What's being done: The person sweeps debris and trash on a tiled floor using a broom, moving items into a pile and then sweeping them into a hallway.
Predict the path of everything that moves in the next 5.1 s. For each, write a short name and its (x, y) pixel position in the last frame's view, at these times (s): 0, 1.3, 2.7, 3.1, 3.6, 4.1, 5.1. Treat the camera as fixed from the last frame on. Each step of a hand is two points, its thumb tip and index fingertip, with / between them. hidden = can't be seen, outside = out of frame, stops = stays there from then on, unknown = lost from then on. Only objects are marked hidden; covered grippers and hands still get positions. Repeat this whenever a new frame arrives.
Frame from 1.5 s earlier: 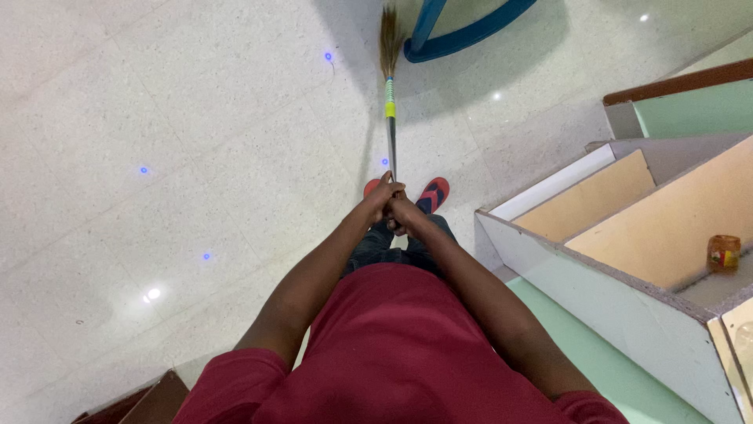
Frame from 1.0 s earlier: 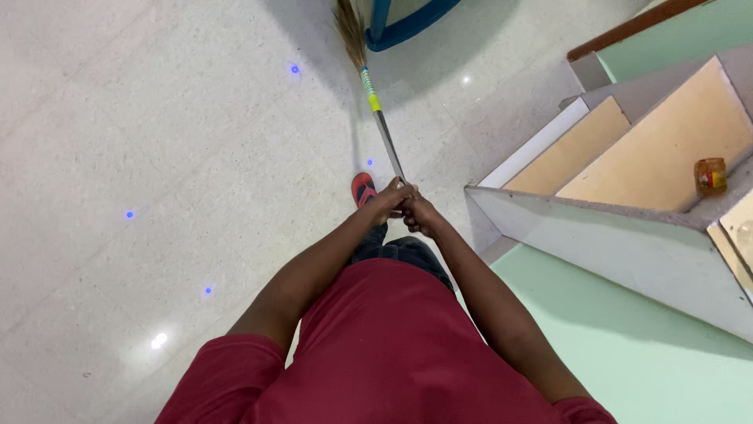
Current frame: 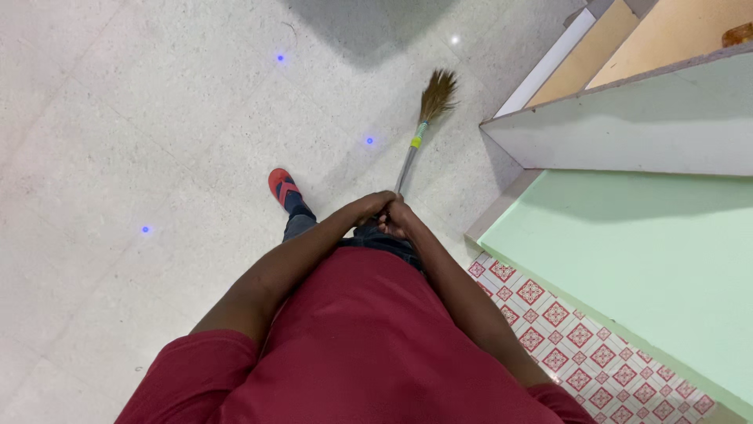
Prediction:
grass broom with metal handle: (415, 143) (309, 46) outside outside outside (292, 4) outside
left hand: (397, 195)/(395, 211) (313, 110)/(319, 112) (273, 48)/(276, 72) (288, 45)/(292, 46) (268, 54)/(273, 69) (265, 63)/(269, 67) outside/(285, 22)
right hand: (387, 201)/(381, 210) (332, 128)/(338, 130) (279, 63)/(275, 70) (291, 69)/(284, 70) (264, 74)/(264, 75) (257, 74)/(249, 75) (289, 7)/(275, 11)

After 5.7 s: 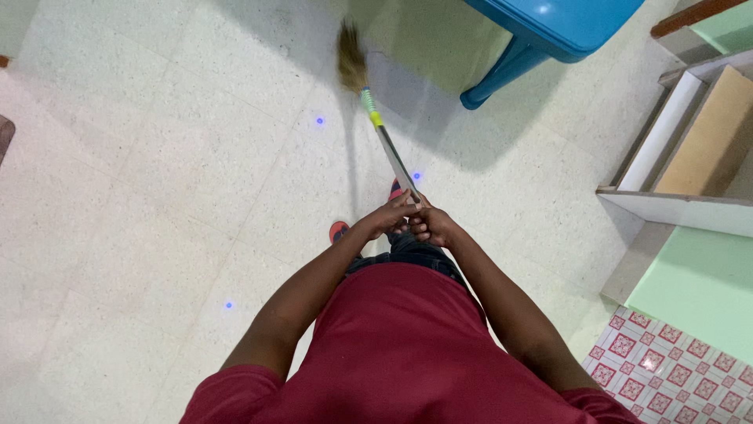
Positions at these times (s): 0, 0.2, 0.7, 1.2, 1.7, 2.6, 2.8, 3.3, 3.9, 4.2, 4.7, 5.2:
grass broom with metal handle: (375, 120) (438, 114) (388, 88) (484, 41) outside outside (426, 2) (414, 18) (419, 87) (403, 73) (367, 130) (384, 117)
left hand: (420, 206)/(404, 190) (437, 183)/(437, 194) (450, 142)/(429, 137) (512, 123)/(488, 118) (489, 25)/(477, 39) (485, 46)/(477, 67) (481, 58)/(475, 80) (470, 78)/(461, 88) (446, 123)/(442, 134) (437, 139)/(434, 143) (379, 174)/(380, 179) (373, 178)/(371, 178)
right hand: (416, 212)/(410, 191) (429, 194)/(425, 190) (442, 154)/(444, 158) (495, 124)/(490, 124) (479, 35)/(485, 30) (488, 57)/(479, 40) (478, 66)/(470, 67) (467, 104)/(473, 108) (434, 137)/(437, 141) (440, 141)/(443, 143) (366, 184)/(367, 190) (368, 186)/(361, 192)

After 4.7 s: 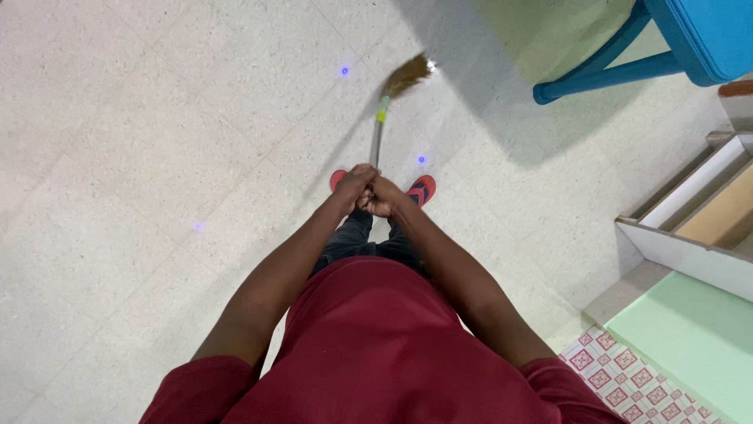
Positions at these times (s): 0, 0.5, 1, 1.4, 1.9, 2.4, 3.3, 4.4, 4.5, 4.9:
grass broom with metal handle: (381, 118) (404, 110) (338, 55) (409, 120) (381, 3) (446, 20) outside outside outside outside
left hand: (379, 171)/(377, 173) (371, 172)/(368, 169) (367, 135)/(357, 128) (376, 140)/(375, 156) (400, 93)/(389, 86) (426, 73)/(431, 89) (402, 16)/(408, 31) outside/(351, 3) (344, 14)/(346, 24) outside
right hand: (361, 174)/(361, 182) (362, 176)/(354, 182) (356, 143)/(355, 146) (364, 146)/(359, 151) (387, 109)/(390, 113) (417, 85)/(415, 90) (390, 31)/(391, 31) (352, 16)/(351, 10) (333, 24)/(335, 26) (350, 3)/(343, 1)

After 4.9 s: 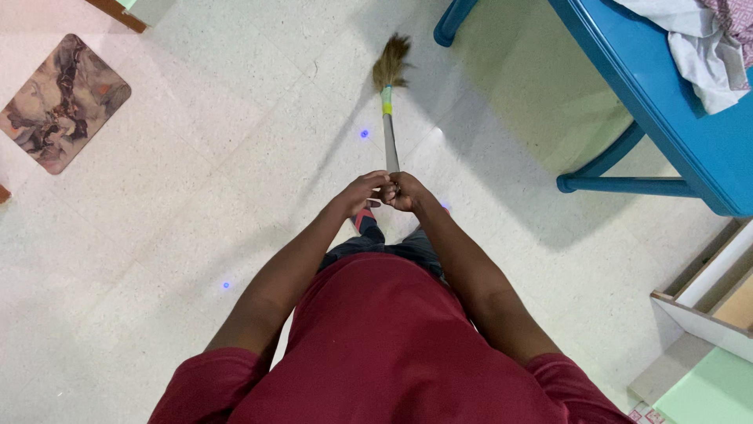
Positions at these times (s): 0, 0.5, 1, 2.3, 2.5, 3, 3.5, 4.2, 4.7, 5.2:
grass broom with metal handle: (387, 110) (327, 146) (442, 101) (346, 248) (362, 237) (334, 218) (374, 233) (416, 205) (442, 114) (462, 124)
left hand: (385, 178)/(390, 177) (406, 190)/(388, 193) (463, 162)/(467, 164) (424, 227)/(417, 232) (423, 226)/(417, 231) (421, 229)/(399, 232) (440, 223)/(447, 225) (491, 213)/(492, 210) (517, 171)/(477, 163) (518, 160)/(520, 162)
right hand: (385, 180)/(379, 181) (399, 204)/(404, 209) (458, 164)/(458, 172) (426, 237)/(437, 237) (422, 240)/(436, 238) (425, 238)/(417, 242) (447, 242)/(445, 239) (488, 231)/(484, 232) (526, 181)/(510, 167) (517, 171)/(510, 168)

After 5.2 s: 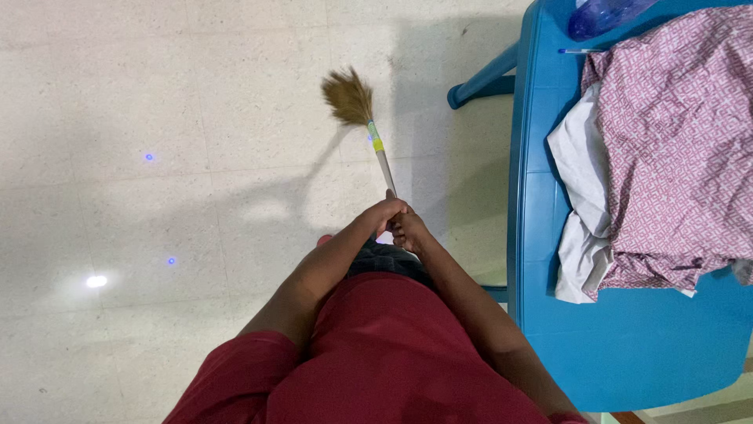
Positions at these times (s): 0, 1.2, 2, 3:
grass broom with metal handle: (378, 145) (259, 124) (157, 96) (80, 132)
left hand: (405, 212)/(407, 215) (323, 188)/(329, 195) (217, 173)/(207, 157) (156, 178)/(149, 174)
right hand: (392, 215)/(390, 210) (306, 203)/(307, 199) (206, 186)/(205, 184) (143, 187)/(145, 171)

